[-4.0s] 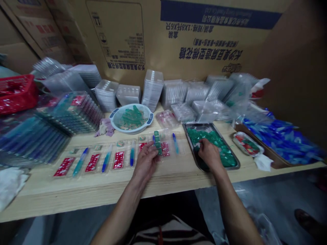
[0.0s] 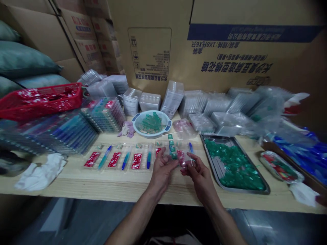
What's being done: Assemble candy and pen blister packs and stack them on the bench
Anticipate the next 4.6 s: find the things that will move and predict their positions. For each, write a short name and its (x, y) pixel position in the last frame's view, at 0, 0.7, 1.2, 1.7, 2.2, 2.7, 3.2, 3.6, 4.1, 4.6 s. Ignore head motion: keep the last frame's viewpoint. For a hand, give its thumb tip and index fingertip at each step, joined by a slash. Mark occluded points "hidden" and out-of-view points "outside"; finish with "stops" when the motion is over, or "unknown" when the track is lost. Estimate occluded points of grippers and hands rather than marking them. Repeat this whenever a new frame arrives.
clear blister lid with green candies: (173, 148) (173, 161) (166, 160) (134, 164) (53, 170) (70, 166) (85, 162) (89, 159) stops
left hand: (180, 160)/(167, 147) (187, 180)/(176, 156) (136, 157)/(141, 152) (139, 161)/(140, 152) (96, 156)/(93, 150) (93, 155)/(93, 150) (100, 155)/(101, 149) (106, 152)/(104, 145) (164, 123)/(158, 115) (145, 113)/(147, 111)
right hand: (187, 162)/(187, 155) (189, 171)/(188, 163) (179, 167)/(180, 158) (162, 162)/(162, 153) (135, 184)/(125, 176) (140, 184)/(131, 178) (142, 183)/(134, 180) (152, 168)/(144, 165) (163, 166)/(154, 164) (172, 165)/(165, 163)

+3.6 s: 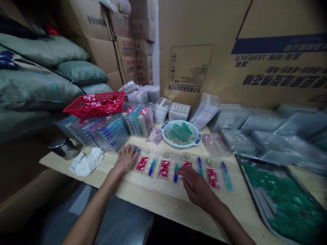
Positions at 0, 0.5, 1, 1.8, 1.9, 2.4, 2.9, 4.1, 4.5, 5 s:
clear blister lid with green candies: hidden hidden (179, 125) (148, 162) (148, 164) (150, 158) (151, 160) (152, 153) (152, 157) (152, 157)
left hand: (136, 153)/(134, 146) (197, 134)/(190, 125) (181, 122)/(182, 120) (145, 168)/(146, 170) (138, 171)/(138, 180) (149, 163)/(146, 155) (139, 159)/(143, 152) (154, 155)/(151, 148) (155, 162)/(151, 152) (153, 172)/(152, 159)
right hand: (183, 180)/(175, 175) (197, 182)/(186, 176) (208, 183)/(198, 178) (160, 169)/(160, 161) (159, 170)/(159, 161) (157, 174)/(155, 166) (157, 175)/(153, 166) (158, 176)/(152, 170) (162, 178)/(152, 174) (184, 144)/(182, 133)

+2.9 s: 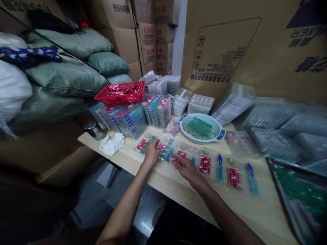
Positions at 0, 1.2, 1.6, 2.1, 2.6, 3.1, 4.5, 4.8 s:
blister pack with red candy and blue pen: (165, 149) (165, 149) (165, 149) (165, 149) (164, 143) (162, 144) (165, 143) (165, 143)
clear blister lid with green candies: (167, 148) (168, 142) (169, 146) (169, 146) (166, 140) (165, 142) (168, 142) (168, 142)
clear blister lid with green candies: hidden hidden hidden hidden (203, 127) (204, 130) (191, 157) (190, 153)
left hand: (156, 146)/(160, 140) (170, 145)/(168, 138) (171, 151)/(168, 141) (169, 160)/(169, 148) (167, 155)/(170, 146) (167, 158)/(169, 148) (180, 152)/(179, 143) (175, 147)/(176, 140)
right hand: (173, 163)/(170, 155) (173, 164)/(167, 159) (178, 166)/(169, 161) (205, 137)/(203, 126) (205, 129)/(203, 126) (207, 135)/(206, 133) (202, 175)/(194, 162) (198, 170)/(191, 159)

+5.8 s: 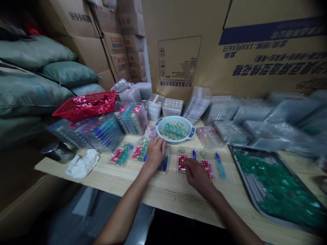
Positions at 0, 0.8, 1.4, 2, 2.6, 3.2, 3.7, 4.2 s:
clear blister lid with green candies: hidden (191, 132) (193, 158) (189, 156) (186, 161) stops
clear blister lid with green candies: hidden hidden (174, 131) (174, 131) (177, 131) (185, 119) (220, 162) (218, 162)
left hand: (164, 142)/(166, 142) (186, 127)/(186, 121) (180, 148)/(180, 143) (190, 163)/(187, 153) (170, 134)/(175, 133) (181, 122)/(181, 120) (208, 160)/(207, 151) (206, 159)/(209, 156)
right hand: (188, 168)/(180, 165) (212, 163)/(205, 158) (199, 168)/(194, 158) (196, 172)/(190, 167) (209, 171)/(200, 166) (237, 168)/(226, 162) (232, 167)/(226, 158) (230, 167)/(221, 158)

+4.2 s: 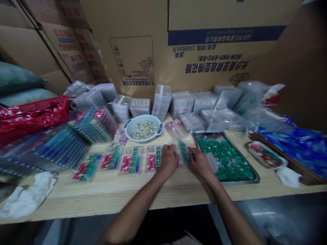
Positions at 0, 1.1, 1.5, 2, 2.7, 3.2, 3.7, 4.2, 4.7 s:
blister pack with red candy and blue pen: (154, 160) (154, 160) (154, 160) (154, 160) (154, 160) (154, 160) (154, 160) (152, 168) (159, 169)
blister pack with red candy and blue pen: (181, 157) (181, 157) (181, 157) (181, 157) (181, 157) (181, 157) (180, 158) (154, 160) (160, 161)
clear blister lid with green candies: (158, 158) (158, 158) (158, 158) (158, 158) (158, 158) (158, 158) (158, 158) (157, 164) (164, 165)
clear blister lid with green candies: (183, 152) (182, 153) (186, 153) (168, 142) (183, 156) (181, 153) (181, 156) (156, 159) (163, 161)
left hand: (174, 153)/(176, 149) (187, 161)/(182, 149) (176, 152)/(170, 141) (159, 144)/(152, 135) (174, 156)/(174, 144) (185, 162)/(181, 150) (184, 166)/(180, 151) (153, 165)/(148, 152) (155, 165)/(149, 155)
right hand: (192, 155)/(186, 148) (197, 158)/(192, 151) (197, 156)/(196, 145) (207, 147)/(209, 137) (187, 164)/(184, 151) (187, 166)/(186, 154) (187, 165)/(189, 151) (159, 166)/(161, 153) (167, 167)/(170, 154)

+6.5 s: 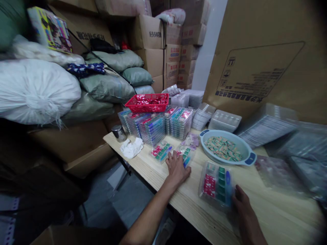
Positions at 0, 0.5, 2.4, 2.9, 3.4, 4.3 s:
blister pack with red candy and blue pen: (183, 157) (174, 163) (214, 182) (173, 140) (170, 137) (168, 141)
blister pack with red candy and blue pen: (215, 191) (215, 191) (214, 200) (173, 153) hidden hidden
blister pack with red candy and blue pen: (216, 187) (216, 187) (215, 194) (173, 149) hidden hidden
blister pack with red candy and blue pen: (216, 183) (216, 183) (216, 189) (173, 145) hidden hidden
clear blister lid with green candies: (185, 157) (176, 163) (217, 184) (176, 140) (171, 137) (170, 140)
clear blister lid with green candies: (220, 192) (220, 192) (218, 200) (175, 152) hidden hidden
clear blister lid with green candies: (221, 188) (221, 188) (218, 195) (175, 149) hidden hidden
clear blister lid with green candies: (221, 184) (221, 184) (218, 190) (175, 145) hidden hidden
left hand: (190, 169)/(183, 158) (177, 172)/(173, 164) unknown
right hand: (232, 191)/(238, 185) (232, 192)/(232, 184) (229, 190)/(228, 178) unknown

